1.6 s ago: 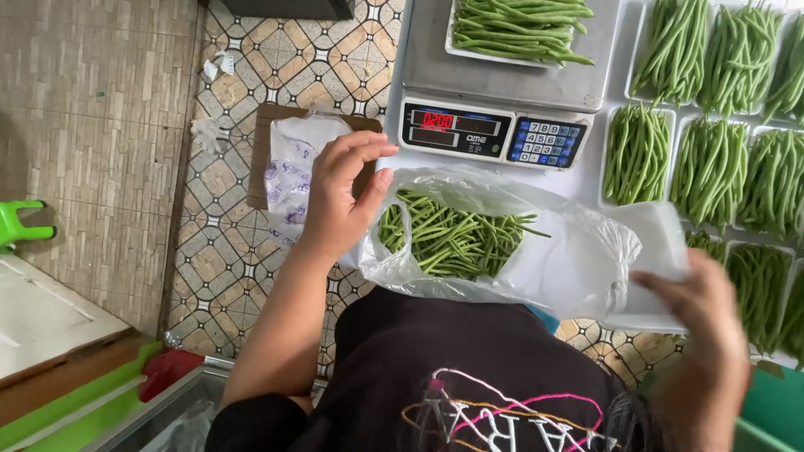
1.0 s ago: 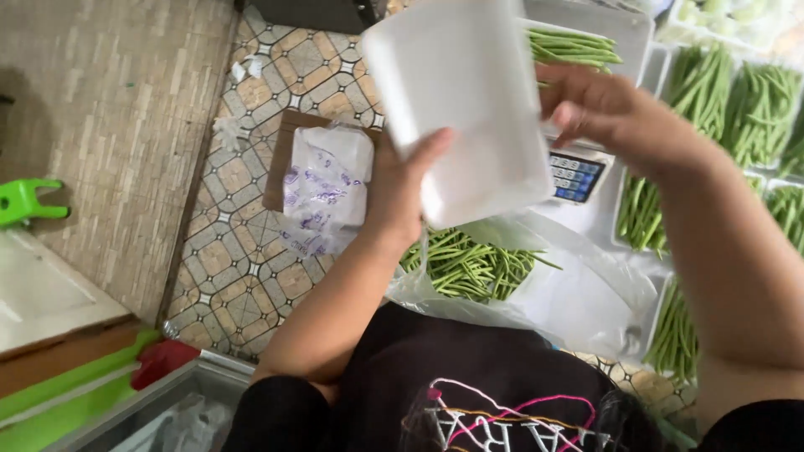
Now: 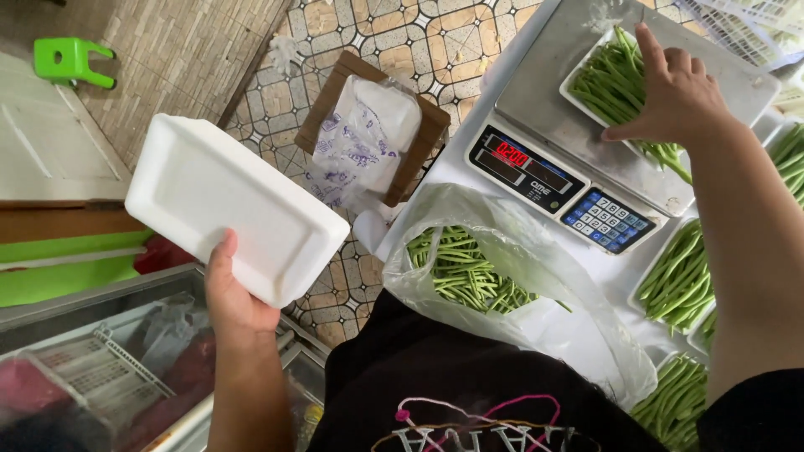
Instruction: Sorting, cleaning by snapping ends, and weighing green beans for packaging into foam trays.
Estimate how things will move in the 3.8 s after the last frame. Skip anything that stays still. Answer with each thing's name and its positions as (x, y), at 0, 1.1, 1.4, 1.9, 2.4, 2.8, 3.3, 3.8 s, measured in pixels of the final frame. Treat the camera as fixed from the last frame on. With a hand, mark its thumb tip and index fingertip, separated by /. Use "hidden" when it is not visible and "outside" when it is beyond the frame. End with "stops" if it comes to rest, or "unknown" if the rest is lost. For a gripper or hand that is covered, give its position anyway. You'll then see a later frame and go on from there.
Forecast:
stack of white foam trays: (235, 210) (381, 119) (397, 127) (378, 147) (432, 164) (535, 189) (477, 180) (288, 139)
foam tray full of green beans: (618, 94) (648, 384) (626, 363) (642, 378) (634, 366) (604, 381) stops
single white foam tray: hidden hidden hidden hidden hidden hidden (506, 139) (645, 51)
left hand: (233, 234)/(232, 206) (399, 128)/(400, 119) (411, 148)/(410, 131) (388, 170)/(383, 142) (438, 190)/(425, 149) (506, 228)/(500, 177) (378, 179)/(414, 152) (251, 165)/(265, 139)
right hand: (603, 138)/(639, 23) (602, 367)/(697, 375) (621, 363)/(669, 356) (666, 364)/(692, 361) (618, 359)/(676, 355) (760, 364)/(768, 348) (584, 217)/(596, 214) (729, 61)/(718, 39)

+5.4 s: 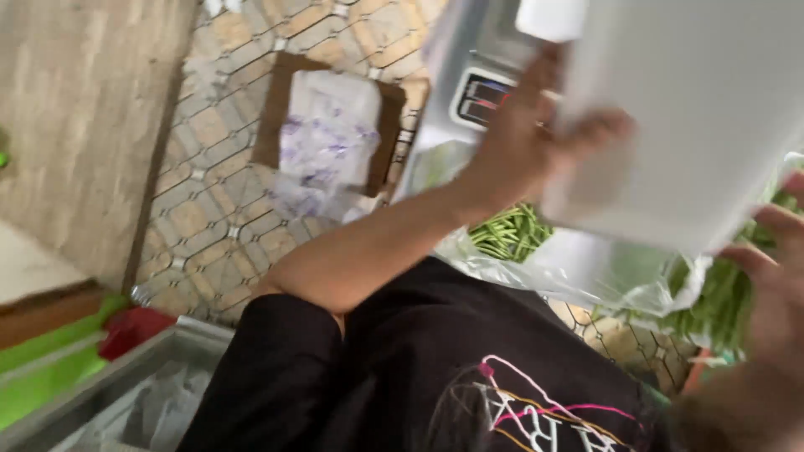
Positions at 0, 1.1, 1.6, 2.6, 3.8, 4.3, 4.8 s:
stack of white foam trays: (685, 119) (677, 243) (688, 248) stops
small bunch of green beans: hidden hidden hidden hidden (458, 174) (472, 222) (491, 183)
left hand: (619, 128)/(601, 57) (448, 194)/(485, 156) (457, 186)/(502, 154) (457, 206)/(470, 193) (476, 184)/(485, 188) (489, 227)/(499, 230) (501, 182)/(516, 173)
right hand: (720, 247)/(741, 212) (679, 268)/(714, 260) (530, 239)/(525, 239) (476, 190)/(482, 181) (450, 178)/(448, 178) (436, 174)/(431, 172) (514, 209)/(517, 197)

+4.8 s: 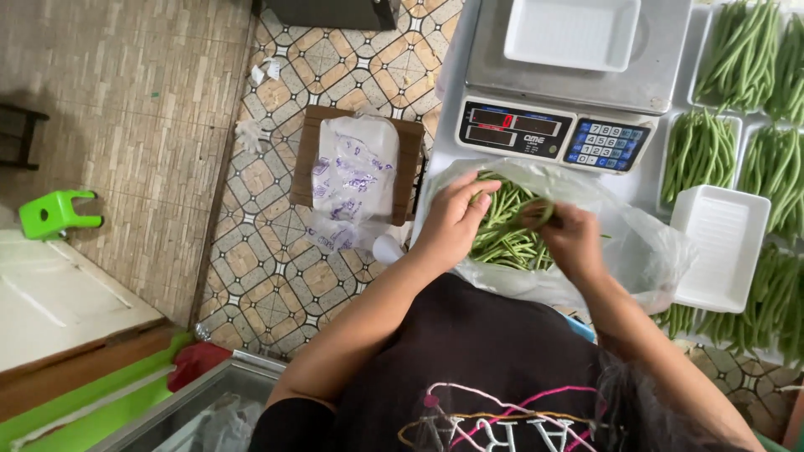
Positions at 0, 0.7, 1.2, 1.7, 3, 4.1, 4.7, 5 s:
small bunch of green beans: (480, 198) (517, 218) (525, 224) (497, 214) (475, 221) (491, 228) (502, 204) (498, 192)
left hand: (488, 196)/(503, 187) (522, 221)/(520, 213) (527, 230)/(518, 223) (501, 197)/(517, 202) (481, 188)/(494, 192) (507, 180)/(524, 191) (504, 177)/(530, 170) (503, 180)/(529, 170)
right hand: (519, 223)/(521, 211) (543, 219)/(547, 208) (535, 211)/(538, 204) (543, 213)/(538, 208) (561, 244)/(558, 234) (571, 218)/(582, 212) (534, 200)/(557, 153) (593, 188)/(604, 146)

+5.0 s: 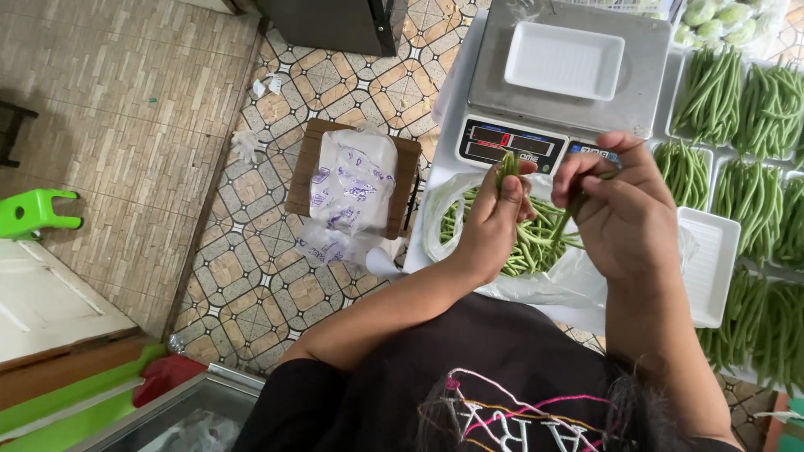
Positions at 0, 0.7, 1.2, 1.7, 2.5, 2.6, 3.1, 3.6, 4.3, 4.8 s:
small bunch of green beans: (510, 182) (518, 214) (510, 194) (524, 208) (548, 66) (544, 64) (561, 65) stops
left hand: (510, 178)/(532, 172) (507, 171)/(524, 171) (494, 156)/(511, 146) (519, 176)/(531, 168) (380, 221)/(373, 203) (373, 231)/(371, 212) (419, 225)/(417, 210) (434, 240)/(443, 199) (486, 228)/(493, 213) (481, 233)/(493, 231)
right hand: (592, 187)/(603, 148) (597, 169)/(615, 164) (521, 205)/(527, 189) (513, 192)/(497, 196) (551, 71)/(555, 66) (547, 72)/(555, 67) (560, 44)/(565, 25) (497, 263)/(485, 252) (541, 228)/(537, 224) (492, 198)/(488, 204)

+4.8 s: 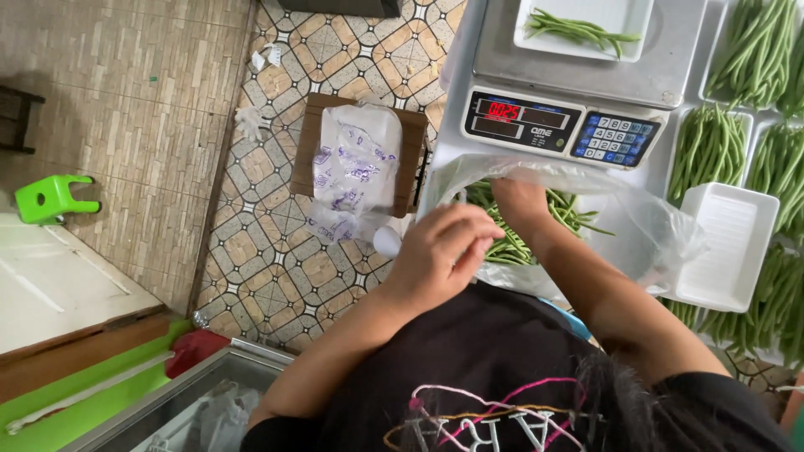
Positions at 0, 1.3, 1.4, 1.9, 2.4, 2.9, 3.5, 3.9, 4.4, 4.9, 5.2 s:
clear plastic bag of green beans: (553, 229) (553, 229) (553, 229) (553, 229) (529, 234) (538, 240) (546, 238) (549, 240) (551, 251) stops
small bunch of green beans: hidden (404, 193) (408, 194) (437, 200) (386, 260) (404, 202) (437, 214) (459, 222) (541, 143) (572, 121) (482, 63)
large handful of green beans: hidden hidden hidden hidden hidden (539, 220) (570, 212) (597, 221) (617, 218) (594, 213) (633, 223)
left hand: (485, 235)/(498, 233) (412, 204)/(431, 197) (416, 206)/(434, 199) (460, 214)/(455, 204) (459, 242)/(453, 213) (448, 198)/(462, 164) (504, 187)/(526, 173) (481, 226)/(496, 215) (558, 167)/(569, 152) (606, 128)/(618, 132) (487, 38)/(511, 47)
right hand: (502, 180)/(497, 186) (529, 222)/(523, 221) (521, 221)/(519, 225) (461, 203)/(465, 200) (454, 229)/(454, 212) (521, 224)/(521, 200) (551, 223)/(551, 214) (569, 231)/(567, 213) (579, 226)/(574, 216) (563, 235)/(564, 212) (614, 221)/(610, 210)

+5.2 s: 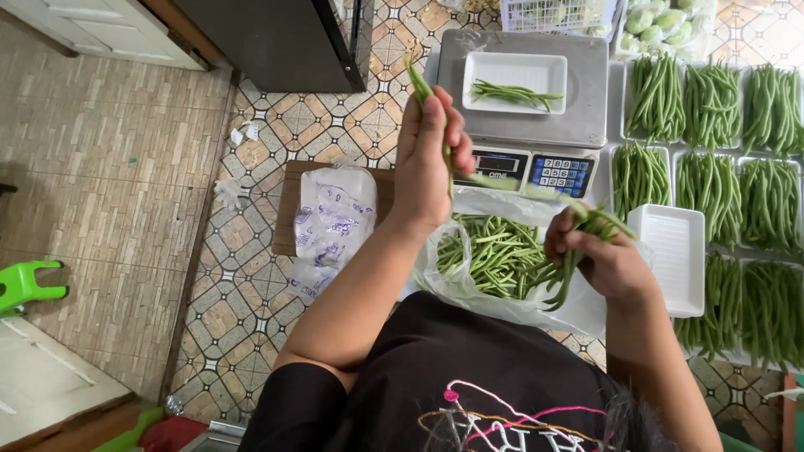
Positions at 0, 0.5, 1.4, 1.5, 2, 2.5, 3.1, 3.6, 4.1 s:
small bunch of green beans: (433, 119) (506, 160) (486, 179) (483, 172) (495, 179) (527, 191) (523, 222) (498, 237) (505, 220)
large handful of green beans: (580, 239) (575, 226) (622, 209) (604, 215) (557, 226) (558, 239) (577, 232) (574, 227) (595, 233)
left hand: (434, 101)/(454, 107) (550, 171)/(545, 147) (506, 197)/(517, 174) (500, 182)/(519, 174) (503, 178)/(524, 183) (555, 207)/(549, 190) (527, 210)/(524, 204) (543, 235)/(555, 248) (534, 202)/(549, 200)
right hand: (565, 238)/(561, 230) (558, 218)/(556, 210) (614, 176)/(606, 186) (582, 197)/(582, 204) (519, 225)/(525, 220) (524, 234)/(525, 225) (563, 182)/(547, 186) (538, 198)/(545, 186) (580, 230)/(608, 218)

